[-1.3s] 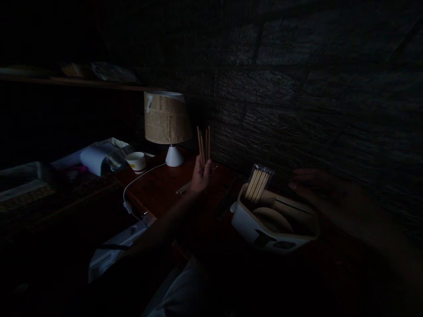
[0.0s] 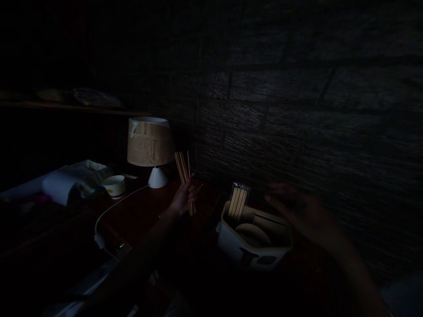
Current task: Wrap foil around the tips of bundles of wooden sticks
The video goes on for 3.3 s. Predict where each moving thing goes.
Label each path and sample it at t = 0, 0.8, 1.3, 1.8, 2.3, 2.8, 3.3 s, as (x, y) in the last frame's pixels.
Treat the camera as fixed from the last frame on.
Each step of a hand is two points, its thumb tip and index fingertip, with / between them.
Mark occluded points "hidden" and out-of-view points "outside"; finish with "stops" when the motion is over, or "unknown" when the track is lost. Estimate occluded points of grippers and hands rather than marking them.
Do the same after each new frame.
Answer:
bundle of brown wooden chopsticks: (187, 182) (276, 271) (270, 270) (272, 281) (275, 275) (280, 280) (277, 273)
left hand: (191, 178)/(195, 176) (277, 295)/(282, 314) (270, 293)/(279, 304) unknown
right hand: (267, 196)/(266, 194) (271, 285)/(267, 287) (268, 281)/(266, 282) (257, 308)/(252, 304) (260, 308)/(255, 302) (262, 305)/(256, 301) (260, 297)/(254, 293)

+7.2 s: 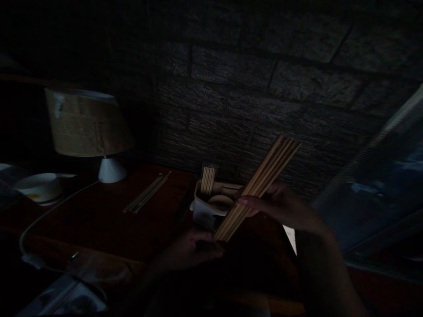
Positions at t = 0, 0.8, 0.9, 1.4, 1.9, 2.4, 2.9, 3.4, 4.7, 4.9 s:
bundle of brown wooden chopsticks: (255, 191) (273, 152) (272, 151) (267, 150) (244, 159) (235, 166) (234, 167) (235, 169) (234, 172) (233, 173)
right hand: (241, 202)/(238, 204) (258, 158)/(254, 159) (256, 158)/(253, 160) (250, 165)/(246, 165) (233, 170)/(231, 176) (227, 175)/(228, 180) (226, 181)/(225, 181) (225, 186)/(221, 167) (229, 182)/(228, 185) (229, 180)/(228, 185)

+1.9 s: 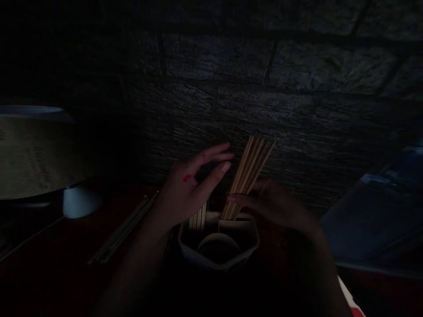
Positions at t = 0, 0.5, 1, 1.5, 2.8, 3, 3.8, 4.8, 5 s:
bundle of brown wooden chopsticks: (245, 180) (234, 189) (232, 193) (234, 196) (232, 201) stops
left hand: (229, 167)/(230, 146) (229, 170)/(229, 151) (231, 173)/(233, 158) (238, 177)/(239, 168) (236, 185)/(243, 182) (235, 184)/(242, 181) (234, 187)/(234, 175) (235, 191)/(236, 176) (236, 191)/(236, 179)
right hand: (230, 199)/(230, 205) (223, 205)/(226, 208) (223, 214)/(221, 209) (222, 220)/(215, 189) (226, 216)/(226, 217) (227, 214)/(226, 217) (230, 212)/(222, 208) (230, 209)/(225, 208) (230, 208)/(224, 206)

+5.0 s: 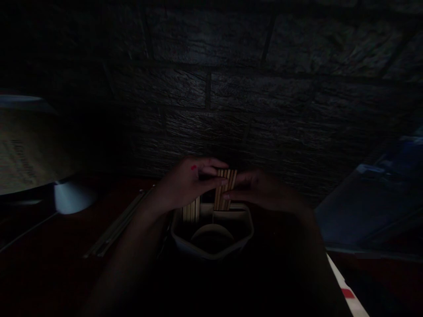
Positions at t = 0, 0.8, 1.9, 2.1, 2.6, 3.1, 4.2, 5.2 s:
left hand: (229, 181)/(230, 169) (227, 176)/(228, 174) (226, 179)/(225, 181) (226, 180)/(226, 180) (231, 180)/(231, 173) stops
right hand: (224, 199)/(218, 197) (229, 189)/(228, 191) (229, 194)/(226, 192) (228, 195)/(225, 191) (226, 198)/(217, 193) (225, 200)/(221, 199) (226, 200)/(220, 198) (225, 204)/(224, 205)

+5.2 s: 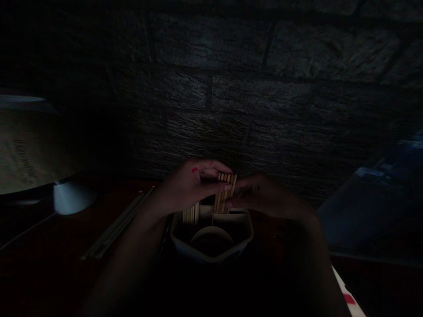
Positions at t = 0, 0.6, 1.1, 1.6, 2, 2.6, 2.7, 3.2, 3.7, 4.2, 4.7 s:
left hand: (232, 187)/(233, 176) (213, 173)/(211, 158) (194, 196)/(200, 179) (197, 198)/(204, 182) (196, 195)/(204, 181) (197, 195)/(204, 181) (198, 196)/(204, 182) (196, 196)/(204, 182) (198, 197)/(205, 182) (199, 192)/(204, 178) (194, 179)/(197, 167)
right hand: (225, 207)/(224, 207) (228, 201)/(225, 193) (242, 170)/(247, 150) (239, 174)/(244, 150) (238, 175)/(242, 152) (236, 176)/(240, 153) (237, 177)/(240, 152) (236, 176)/(241, 152) (237, 177)/(240, 152) (238, 176)/(242, 152) (241, 171)/(249, 146)

